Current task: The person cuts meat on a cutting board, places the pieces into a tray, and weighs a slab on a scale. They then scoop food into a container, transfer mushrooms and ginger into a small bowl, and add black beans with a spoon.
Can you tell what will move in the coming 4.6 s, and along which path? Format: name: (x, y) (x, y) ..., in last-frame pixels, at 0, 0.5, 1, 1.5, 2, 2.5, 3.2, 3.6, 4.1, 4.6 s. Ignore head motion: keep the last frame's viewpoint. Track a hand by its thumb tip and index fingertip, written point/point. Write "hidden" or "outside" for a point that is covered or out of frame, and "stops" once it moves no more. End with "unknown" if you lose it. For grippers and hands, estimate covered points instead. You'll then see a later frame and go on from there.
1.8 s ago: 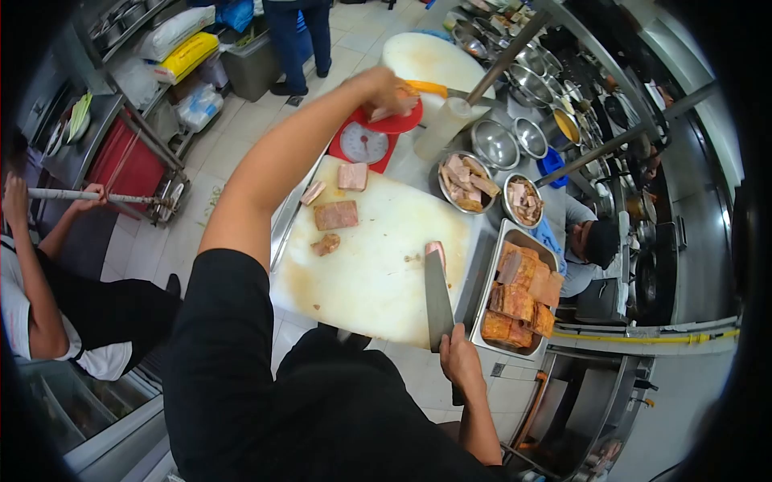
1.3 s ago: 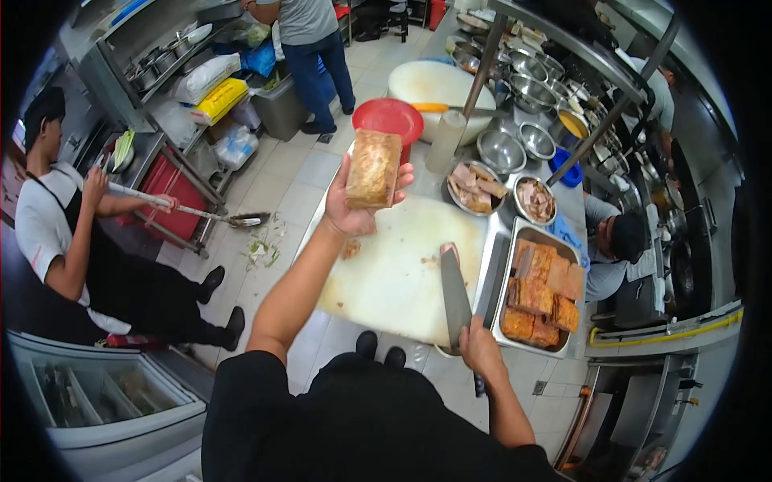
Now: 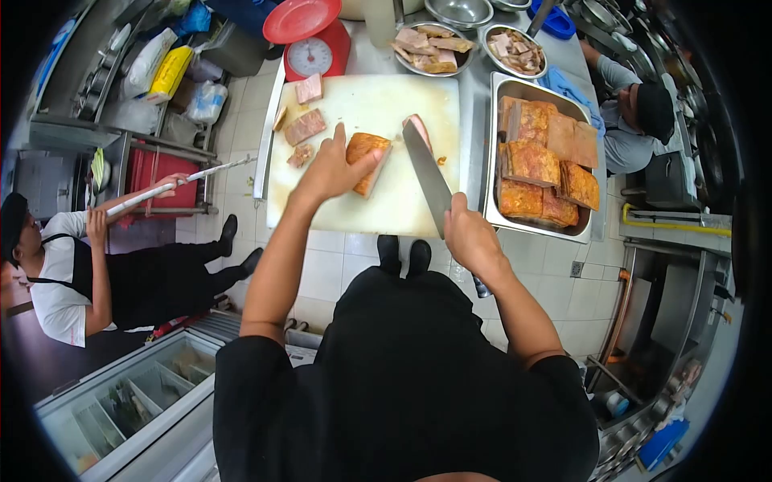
steel cleaver: (432, 187) (430, 186) (429, 182) (428, 185) (425, 185) (420, 183) (389, 170) stops
roast pork belly slab: (367, 161) (367, 171) (353, 171) (361, 171) (371, 169) (371, 167) (376, 172) stops
left hand: (368, 154)/(344, 132) (345, 183)/(363, 144) (351, 204)/(347, 146) (320, 130)/(316, 116) (368, 165)/(369, 155) (377, 185)/(372, 154) (370, 159)/(373, 150) stops
right hand: (449, 215)/(461, 214) (453, 218)/(459, 215) (453, 221)/(458, 214) (446, 216)/(458, 214) (443, 215)/(455, 215) (441, 209)/(454, 206) (415, 189)/(426, 183) (408, 175)/(426, 168) (411, 182)/(429, 177) (403, 171)/(418, 163)

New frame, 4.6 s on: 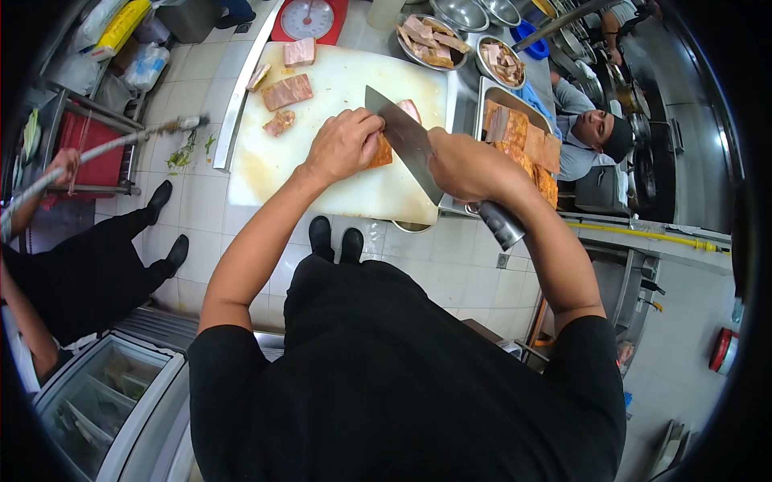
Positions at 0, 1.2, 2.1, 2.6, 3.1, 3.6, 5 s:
steel cleaver: (411, 146) (464, 147) (408, 172) (387, 175) (404, 181) (442, 183) (399, 163)
roast pork belly slab: (380, 149) (363, 143) outside outside outside (380, 151) (377, 144)
left hand: (374, 135)/(377, 127) (354, 169)/(352, 122) outside outside outside (374, 140)/(368, 124) (375, 174)/(375, 112)
right hand: (432, 153)/(440, 148) (476, 180)/(480, 177) (415, 209)/(421, 215) (396, 212)/(406, 220) (419, 220)/(424, 230) (453, 229)/(455, 225) (418, 203)/(422, 196)

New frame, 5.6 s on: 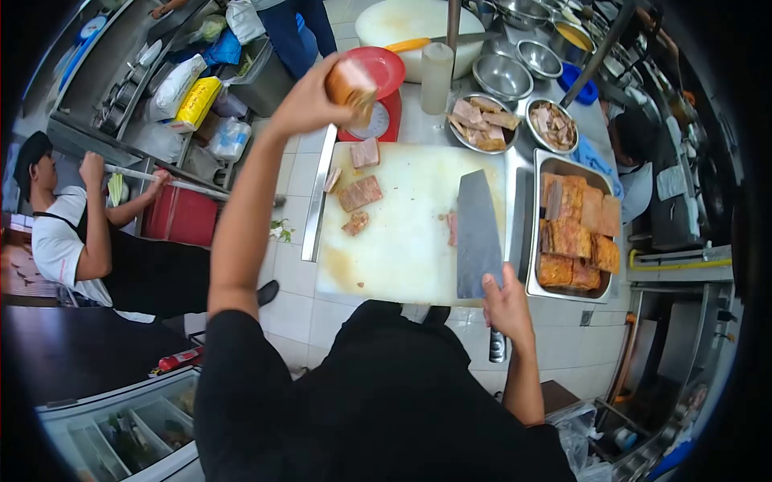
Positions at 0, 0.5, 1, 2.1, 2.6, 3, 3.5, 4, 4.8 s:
steel cleaver: (479, 241) (455, 254) (448, 247) (607, 320) (608, 362) (614, 341) (552, 287) (428, 282) (469, 304)
roast pork belly slab: (351, 88) (365, 73) (359, 74) (530, 217) (585, 281) (579, 276) stops
thin pork trimming: (332, 180) (332, 180) (332, 180) (332, 180) (332, 180) (332, 180) (332, 180) (331, 179) (374, 169)
left hand: (353, 115)/(346, 61) (355, 91)/(369, 44) (350, 50)/(329, 30) (539, 231)/(558, 195) (577, 299)/(603, 283) (585, 291)/(595, 277) (304, 235)/(292, 221) (324, 192)/(316, 174) (359, 179)/(365, 175)
right hand: (485, 277)/(487, 275) (461, 294)/(467, 298) (453, 287)/(459, 290) (582, 357)/(578, 358) (590, 389)/(584, 389) (601, 373)/(597, 373) (555, 326)/(552, 316) (446, 317)/(448, 315) (471, 345)/(470, 336)

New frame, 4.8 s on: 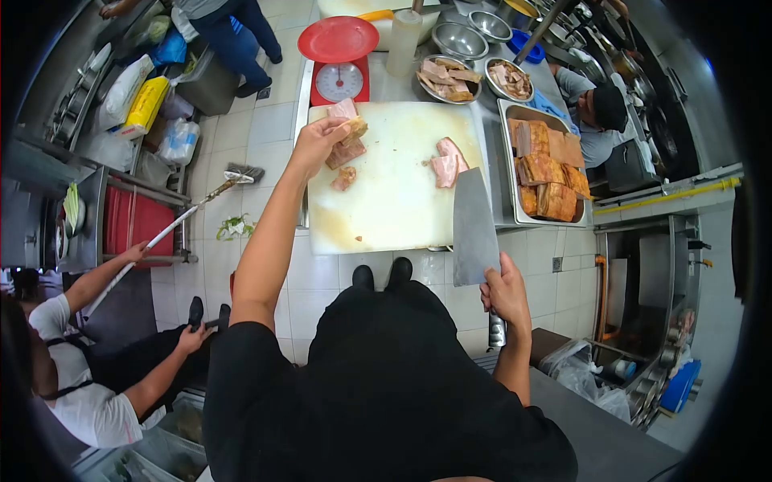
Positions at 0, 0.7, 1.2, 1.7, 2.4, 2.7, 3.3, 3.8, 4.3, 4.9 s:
steel cleaver: (475, 231) (487, 208) (498, 207) (502, 222) (496, 210) (496, 199) (486, 194) (494, 205) (487, 202) (404, 139)
short pork belly slice with skin: (444, 170) (444, 170) (444, 170) (444, 170) (434, 165) (395, 128) (412, 197) (408, 199) (406, 196) (397, 191)
thin pork trimming: (353, 127) (336, 147) (401, 94) (435, 66) hidden hidden hidden hidden hidden hidden
flat rectangular pork piece: (346, 153) (347, 153) (415, 104) (446, 68) (453, 70) (453, 70) hidden hidden hidden hidden
left hand: (347, 130)/(350, 128) (357, 149)/(337, 150) (420, 101)/(420, 99) (436, 71)/(431, 57) (429, 169)/(429, 154) (394, 131)/(392, 113) (415, 205)/(418, 186) (409, 209)/(407, 181) (401, 190)/(395, 171) (259, 253)/(227, 246)
right hand: (487, 269)/(483, 262) (505, 239)/(506, 240) (506, 248)/(504, 245) (509, 259)/(507, 256) (502, 247)/(503, 241) (505, 230)/(509, 228) (498, 233)/(500, 236) (505, 243)/(506, 248) (498, 237)/(494, 231) (413, 179)/(418, 165)

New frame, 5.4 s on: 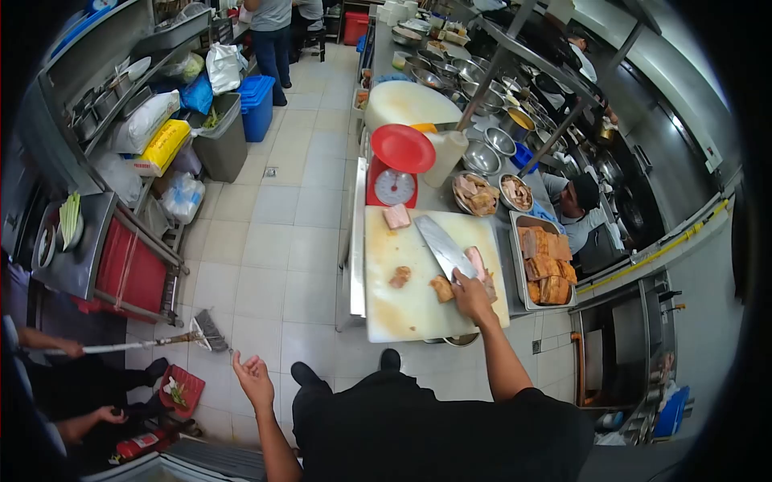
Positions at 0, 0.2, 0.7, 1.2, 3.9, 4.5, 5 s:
steel cleaver: (446, 251) (445, 250) (430, 235) (430, 235) hidden hidden hidden
left hand: (259, 365)/(236, 354) (243, 358)/(223, 345) (247, 305)/(240, 284) (189, 230)/(179, 218) (375, 34)/(378, 43) (408, 46)/(410, 57) (414, 44)/(415, 50)
right hand: (455, 287)/(457, 273) (459, 285)/(465, 274) (332, 183)/(331, 184) outside (374, 36)/(378, 42) (379, 33)/(384, 39) (382, 38)/(387, 42)

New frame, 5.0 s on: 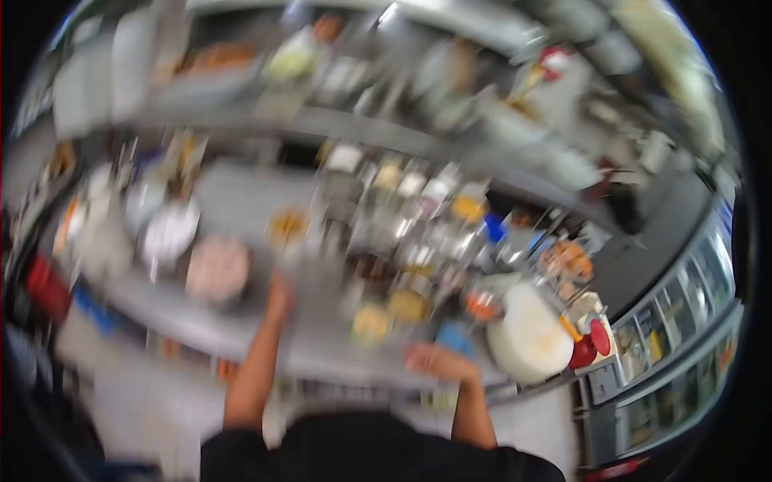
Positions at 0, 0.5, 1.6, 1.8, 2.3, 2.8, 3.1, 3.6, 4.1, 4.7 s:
white paper tub of fried food: (287, 230) (288, 229) (290, 241) (292, 249) (240, 415) hidden hidden hidden hidden hidden
left hand: (276, 272)/(289, 278) (292, 253)/(281, 251) (268, 448)/(270, 453) (282, 470)/(284, 472) outside outside outside outside outside outside
right hand: (409, 368)/(401, 356) (343, 323)/(341, 315) (305, 245)/(307, 250) (310, 253)/(309, 258) (262, 399)/(255, 399) outside unknown

